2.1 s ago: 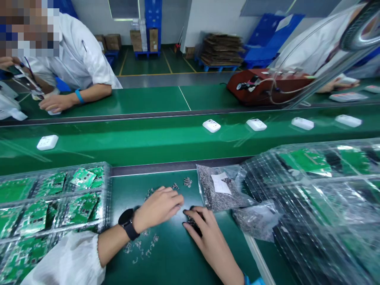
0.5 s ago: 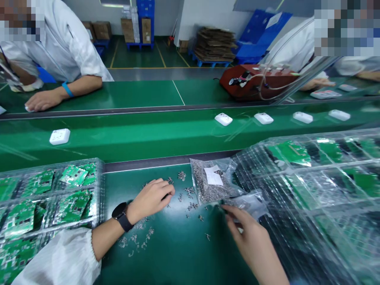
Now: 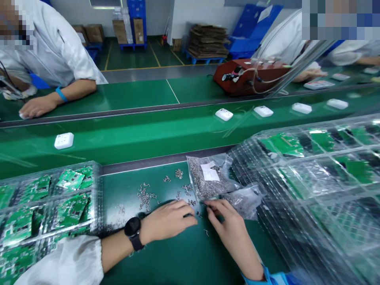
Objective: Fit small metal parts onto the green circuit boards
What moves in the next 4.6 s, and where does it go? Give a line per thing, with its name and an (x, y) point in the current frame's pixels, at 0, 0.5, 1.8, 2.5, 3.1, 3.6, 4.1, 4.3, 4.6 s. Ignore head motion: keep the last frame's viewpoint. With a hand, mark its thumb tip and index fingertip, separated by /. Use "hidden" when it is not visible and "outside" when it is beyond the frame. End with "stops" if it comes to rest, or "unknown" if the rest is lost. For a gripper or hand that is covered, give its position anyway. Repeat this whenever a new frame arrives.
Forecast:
bunch of small metal springs: (187, 190) (187, 190) (176, 194) (182, 175) (187, 195) (188, 204) (189, 179) (173, 171) (173, 171)
left hand: (187, 220)/(193, 224) (166, 208)/(173, 214) (159, 190)/(166, 199) (155, 186)/(162, 193) (154, 183)/(161, 191) (154, 185)/(161, 192) (156, 186)/(163, 192) (159, 191)/(166, 197) (175, 212)/(176, 209)
right hand: (209, 207)/(203, 204) (209, 225)/(206, 227) (176, 195)/(174, 189) (175, 174)/(175, 172) (182, 197)/(177, 195) (189, 204)/(179, 203) (184, 177)/(175, 175) (192, 178)/(180, 174) (192, 193)/(183, 188)

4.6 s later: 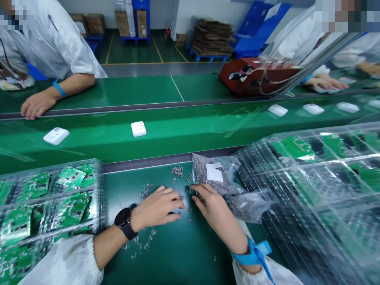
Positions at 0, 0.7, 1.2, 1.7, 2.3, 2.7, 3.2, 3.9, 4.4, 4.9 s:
bunch of small metal springs: (177, 171) (177, 171) (177, 171) (177, 171) (177, 171) (177, 171) (177, 171) (177, 171) (174, 176) (195, 174)
left hand: (180, 213)/(180, 210) (176, 214)/(173, 217) (179, 210)/(173, 212) (176, 210)/(171, 211) (176, 215)/(169, 217) (181, 213)/(183, 210) (181, 210)/(179, 209) (169, 198)/(168, 200) (165, 198)/(167, 199) (164, 197)/(166, 200)
right hand: (197, 195)/(188, 189) (213, 218)/(210, 219) (184, 248)/(181, 250) outside (190, 215)/(186, 212) (196, 219)/(193, 220) (188, 209)/(186, 212) (179, 194)/(178, 184) (169, 174)/(172, 174) (190, 174)/(186, 171)

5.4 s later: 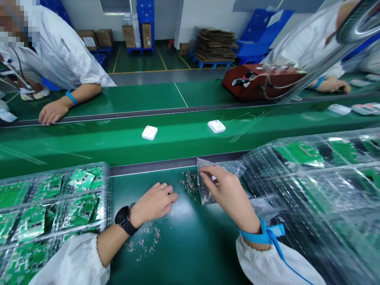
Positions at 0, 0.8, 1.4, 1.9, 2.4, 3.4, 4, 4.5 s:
left hand: (169, 201)/(171, 204) (184, 218)/(181, 210) (173, 204)/(170, 206) (172, 204)/(175, 209) (172, 205)/(176, 209) (177, 199)/(180, 198) (176, 195)/(178, 196) (176, 196)/(178, 197)
right hand: (204, 172)/(198, 173) (177, 168)/(171, 170) (186, 190)/(178, 190) (201, 199)/(195, 198) (200, 204)/(200, 208) (180, 198)/(180, 202) (177, 198)/(179, 199) (178, 198)/(178, 199)

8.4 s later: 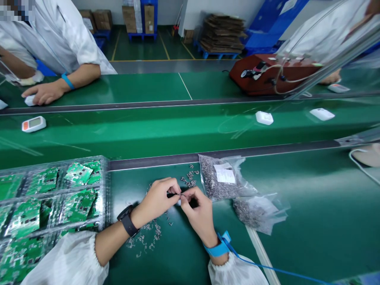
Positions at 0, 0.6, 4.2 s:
left hand: (176, 195)/(177, 196) (181, 194)/(185, 197) (176, 200)/(175, 204)
right hand: (183, 195)/(184, 199) (186, 194)/(187, 197) (214, 283)/outside

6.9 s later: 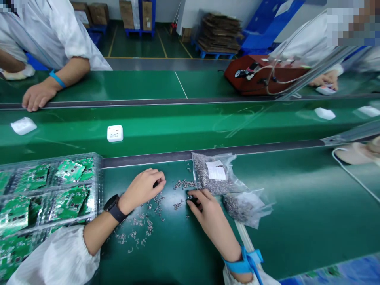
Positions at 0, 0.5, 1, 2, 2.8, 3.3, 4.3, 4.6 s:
bunch of small metal springs: (185, 184) (185, 184) (185, 184) (185, 184) (185, 184) (185, 184) (185, 184) (177, 192)
left hand: (164, 180)/(162, 186) (164, 180)/(161, 186) (158, 174)/(159, 178) (158, 178)/(164, 177) (164, 176)/(167, 178) (164, 177)/(166, 178) (155, 177)/(153, 176) (164, 187)/(171, 179)
right hand: (192, 200)/(187, 197) (191, 160)/(186, 159) (171, 172)/(165, 172) (174, 178)/(165, 174) (169, 177)/(165, 177) (170, 177)/(167, 177) (189, 172)/(184, 167) (177, 191)/(174, 188)

